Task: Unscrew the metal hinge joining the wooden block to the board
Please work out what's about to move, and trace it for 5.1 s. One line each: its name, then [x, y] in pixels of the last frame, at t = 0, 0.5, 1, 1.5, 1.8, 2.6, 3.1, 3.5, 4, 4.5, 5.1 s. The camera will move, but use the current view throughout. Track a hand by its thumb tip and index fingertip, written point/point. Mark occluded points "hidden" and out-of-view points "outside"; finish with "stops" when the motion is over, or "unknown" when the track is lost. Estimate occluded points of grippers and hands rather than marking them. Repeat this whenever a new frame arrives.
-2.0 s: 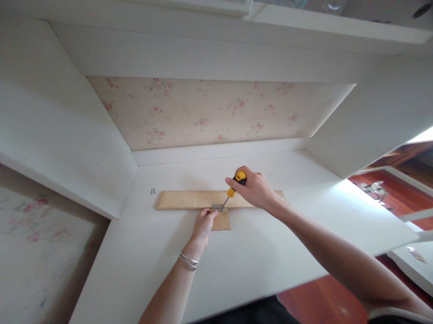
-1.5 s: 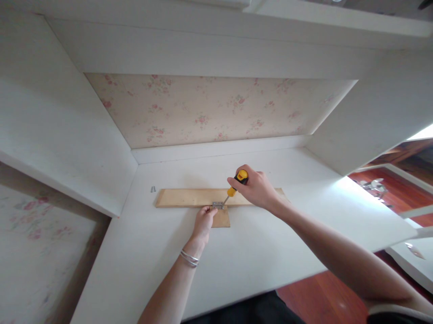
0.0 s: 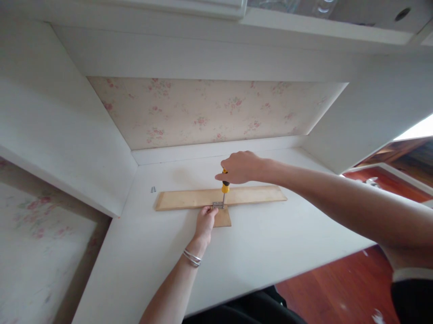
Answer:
yellow and black screwdriver: [225, 185] [225, 186] [229, 184] [225, 185] [227, 188] [227, 188] [224, 187] [225, 187] [224, 188] [226, 189] [235, 187]
right hand: [220, 179]/[227, 173] [224, 183]/[220, 177] [227, 178]/[228, 177] [227, 183]/[224, 177] [226, 184]/[219, 176] [224, 183]/[224, 180] [226, 184]/[221, 178] [224, 182]/[223, 177] [224, 183]/[222, 181] [227, 184]/[222, 180] [237, 183]/[233, 177]

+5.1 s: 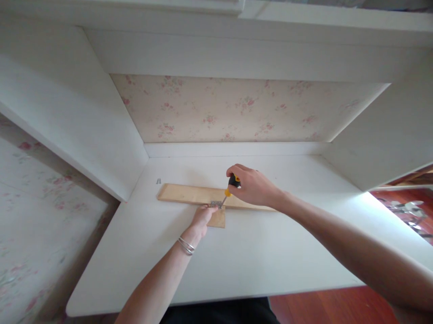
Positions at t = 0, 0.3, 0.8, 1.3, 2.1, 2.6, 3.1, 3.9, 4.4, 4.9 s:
yellow and black screwdriver: [230, 189] [231, 190] [220, 188] [221, 195] [216, 191] [218, 192] [216, 193] [216, 198] [217, 202] [217, 203]
right hand: [232, 185]/[229, 178] [232, 184]/[230, 178] [218, 185]/[217, 177] [220, 186]/[215, 179] [216, 190]/[211, 181] [217, 187]/[212, 178] [213, 187]/[212, 178] [213, 188]/[208, 181] [208, 191]/[206, 181] [212, 193]/[203, 184]

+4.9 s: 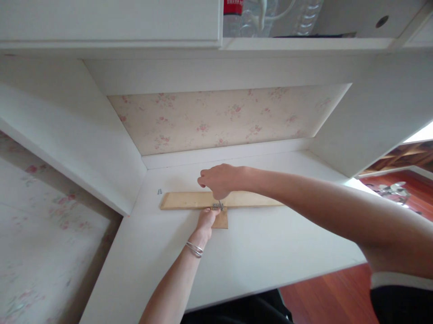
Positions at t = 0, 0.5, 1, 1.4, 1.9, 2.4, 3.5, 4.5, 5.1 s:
right hand: [213, 193]/[204, 186] [206, 191]/[206, 183] [211, 195]/[205, 188] [206, 193]/[205, 185] [208, 190]/[203, 186] [202, 193]/[202, 184] [200, 189]/[202, 182] stops

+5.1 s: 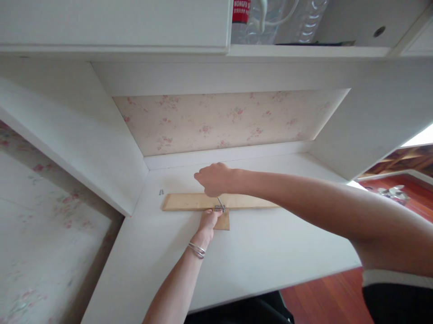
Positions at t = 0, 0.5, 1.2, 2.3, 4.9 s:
yellow and black screwdriver: [218, 199] [218, 203] [219, 199] [215, 195] [215, 190]

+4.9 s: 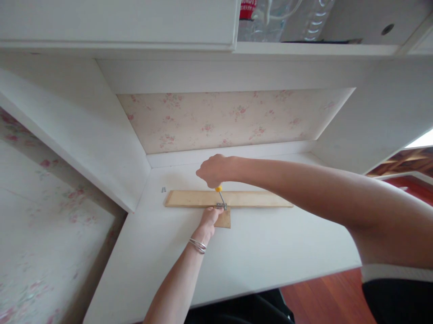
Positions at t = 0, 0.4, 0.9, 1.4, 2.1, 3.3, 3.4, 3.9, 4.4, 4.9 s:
yellow and black screwdriver: [218, 187] [215, 186] [217, 186] [216, 185] [215, 187] [259, 206] [258, 210] [241, 208] [242, 209] [245, 210]
left hand: [226, 209]/[223, 209] [225, 209]/[223, 210] [226, 208]/[224, 209] [225, 209]/[223, 210] [225, 210]/[223, 210] [228, 209]/[225, 208] [228, 209]/[226, 208] [226, 206]/[226, 211] [222, 210]/[217, 207] [227, 210]/[233, 207]
right hand: [213, 184]/[208, 180] [211, 182]/[209, 178] [211, 180]/[212, 177] [211, 181]/[210, 177] [209, 183]/[209, 185] [261, 219]/[255, 210] [253, 217]/[253, 214] [234, 211]/[235, 213] [235, 212]/[236, 214] [239, 213]/[239, 215]

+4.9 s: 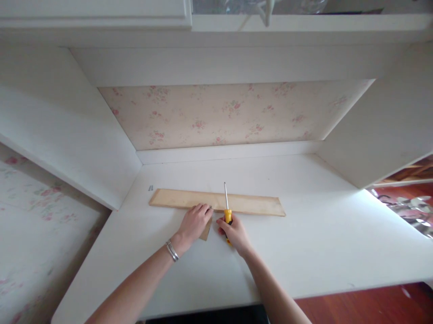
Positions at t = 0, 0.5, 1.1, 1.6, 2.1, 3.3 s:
yellow and black screwdriver: [228, 217] [230, 216] [230, 217] [228, 216] hidden [217, 204]
left hand: [208, 216]/[214, 213] [211, 213]/[208, 216] [205, 216]/[208, 217] [204, 219]/[205, 218] [206, 218]/[209, 216] [157, 196]/[157, 195]

